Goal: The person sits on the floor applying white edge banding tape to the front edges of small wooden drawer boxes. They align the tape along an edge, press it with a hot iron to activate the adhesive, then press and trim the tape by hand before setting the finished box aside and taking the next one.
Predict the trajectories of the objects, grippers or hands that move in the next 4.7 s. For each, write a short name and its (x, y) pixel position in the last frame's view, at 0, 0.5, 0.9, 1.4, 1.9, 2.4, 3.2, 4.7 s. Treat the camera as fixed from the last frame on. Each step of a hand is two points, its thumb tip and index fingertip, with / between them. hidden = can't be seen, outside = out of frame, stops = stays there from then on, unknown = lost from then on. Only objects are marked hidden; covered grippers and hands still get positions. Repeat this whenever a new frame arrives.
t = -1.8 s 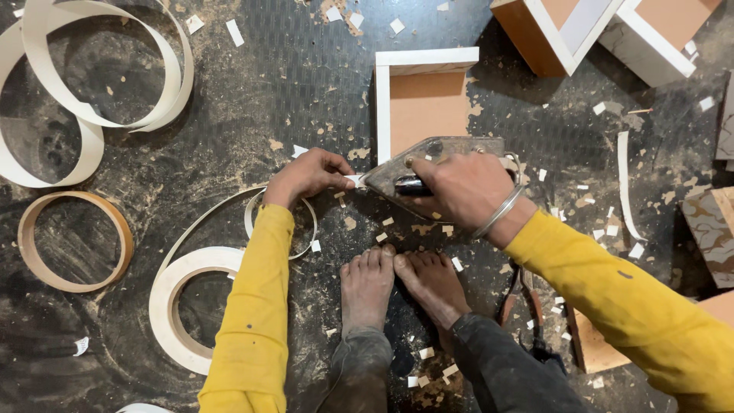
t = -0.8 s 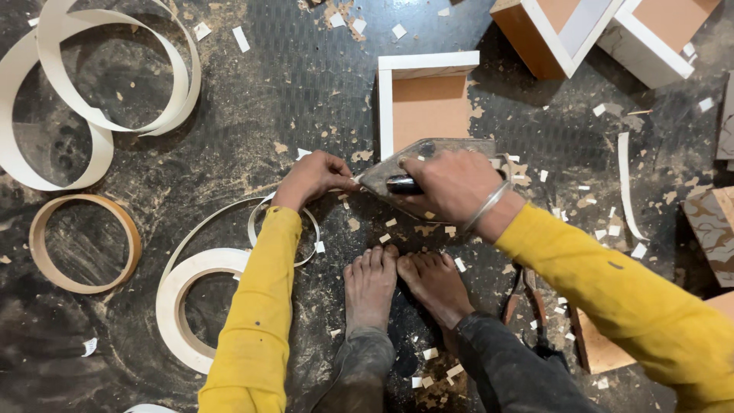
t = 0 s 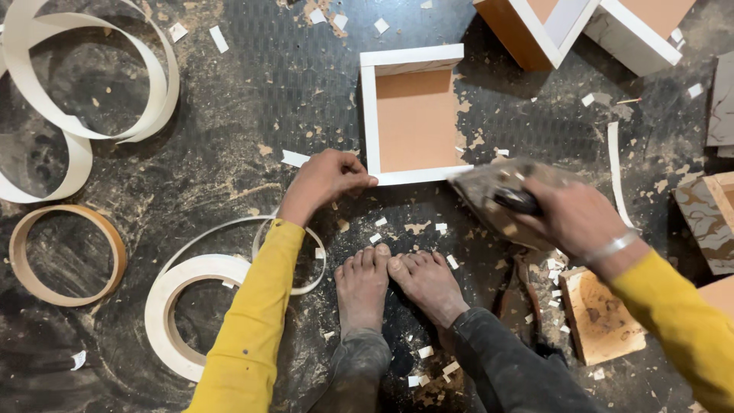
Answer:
metal clothes iron with black handle: (514, 203) (644, 318) (636, 322) (662, 313) stops
white edge banding strip unwound from a roll: (374, 181) (368, 183) (361, 184) (364, 187) (371, 188) (365, 187) (335, 190) (335, 190)
left hand: (373, 182)/(362, 181) (368, 183)/(356, 180) (363, 183)/(359, 180) (369, 185)/(364, 181) (372, 188)/(361, 185) (369, 126)/(351, 109) (380, 120)/(366, 93) (378, 113)/(369, 93)
right hand: (503, 207)/(514, 199) (404, 277)/(396, 260) (396, 276)/(392, 254) (411, 192)/(417, 159) (355, 191)/(370, 126) (377, 182)/(393, 122) (409, 125)/(428, 108) (432, 115)/(460, 88)

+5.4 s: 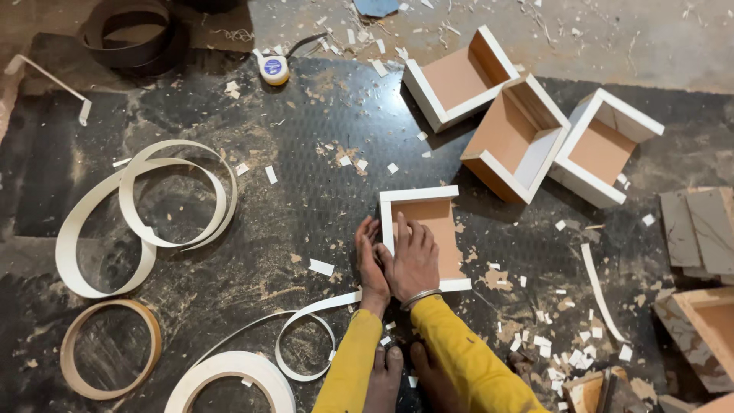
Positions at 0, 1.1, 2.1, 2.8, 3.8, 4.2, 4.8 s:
white edge banding strip unwound from a roll: (346, 298) (318, 286) (322, 281) (364, 276) (297, 336) stops
left hand: (362, 232)/(369, 214) (382, 285)/(369, 270) (384, 272)/(376, 266) (387, 272)/(367, 277) (411, 275)/(393, 275) (409, 276)/(387, 275) (408, 283)/(388, 281)
right hand: (379, 247)/(402, 214) (404, 287)/(407, 267) (399, 282)/(398, 266) (438, 266)/(446, 243) (474, 258)/(472, 260) (468, 266)/(476, 265) (473, 271)/(480, 274)

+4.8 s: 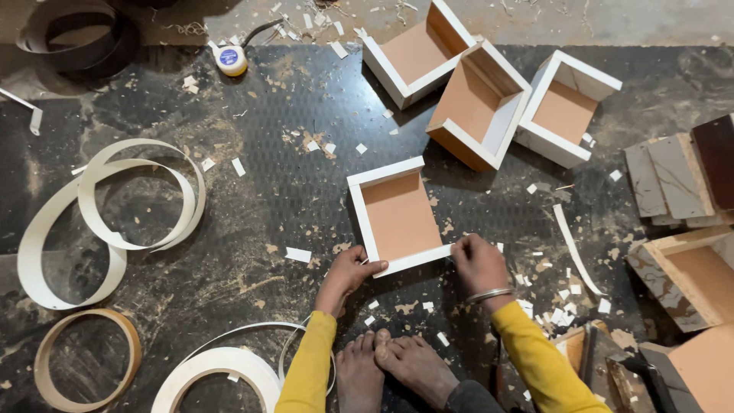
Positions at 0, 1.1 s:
left hand: (390, 263)/(370, 264) (378, 256)/(368, 262)
right hand: (453, 245)/(461, 247) (371, 278)/(383, 236)

